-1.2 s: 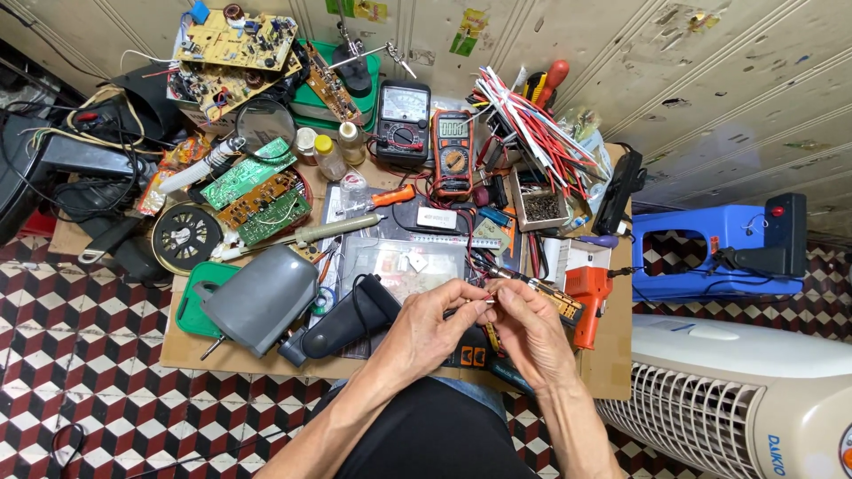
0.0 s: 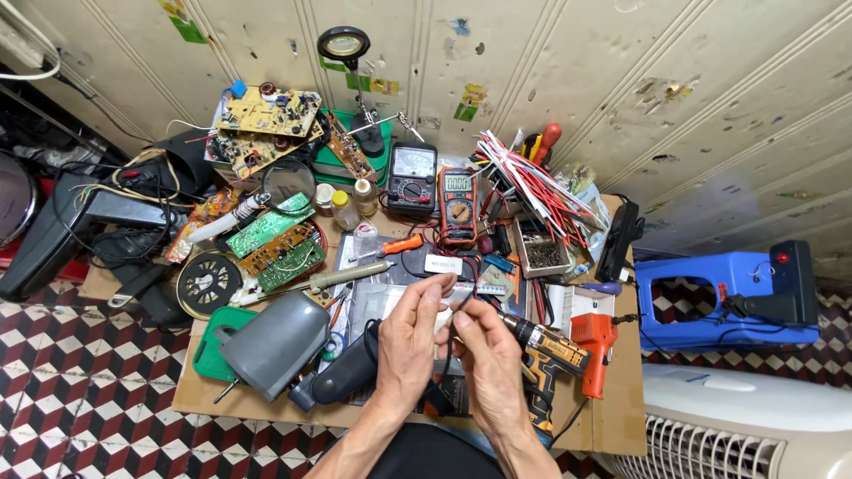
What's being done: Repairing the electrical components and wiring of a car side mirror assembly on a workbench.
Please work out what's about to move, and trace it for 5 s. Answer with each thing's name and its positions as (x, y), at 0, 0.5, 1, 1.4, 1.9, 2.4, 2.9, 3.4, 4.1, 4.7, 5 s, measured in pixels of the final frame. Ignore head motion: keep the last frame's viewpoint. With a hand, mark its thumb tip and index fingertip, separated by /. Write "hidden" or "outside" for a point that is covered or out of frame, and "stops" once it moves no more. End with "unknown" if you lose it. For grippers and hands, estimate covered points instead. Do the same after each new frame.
black cable with stripped wire ends: (459, 303) (461, 292) (431, 310) (430, 310) (430, 312) (431, 314) (429, 315) (429, 313) (433, 312) stops
left hand: (435, 292)/(447, 278) (417, 287)/(425, 279) (400, 287)/(409, 280) (402, 290)/(410, 280) (402, 289)/(408, 283) (403, 290)/(406, 288) (404, 292)/(408, 294) (407, 293)/(412, 298) (413, 293)/(421, 291) (416, 307)/(426, 305) (419, 303)/(427, 302)
right hand: (460, 318)/(449, 307) (471, 304)/(458, 296) (432, 318)/(435, 322) (432, 318)/(434, 322) (433, 319)/(436, 326) (433, 321)/(436, 328) (433, 322)/(435, 328) (436, 312)/(430, 322) (440, 314)/(436, 321) stops

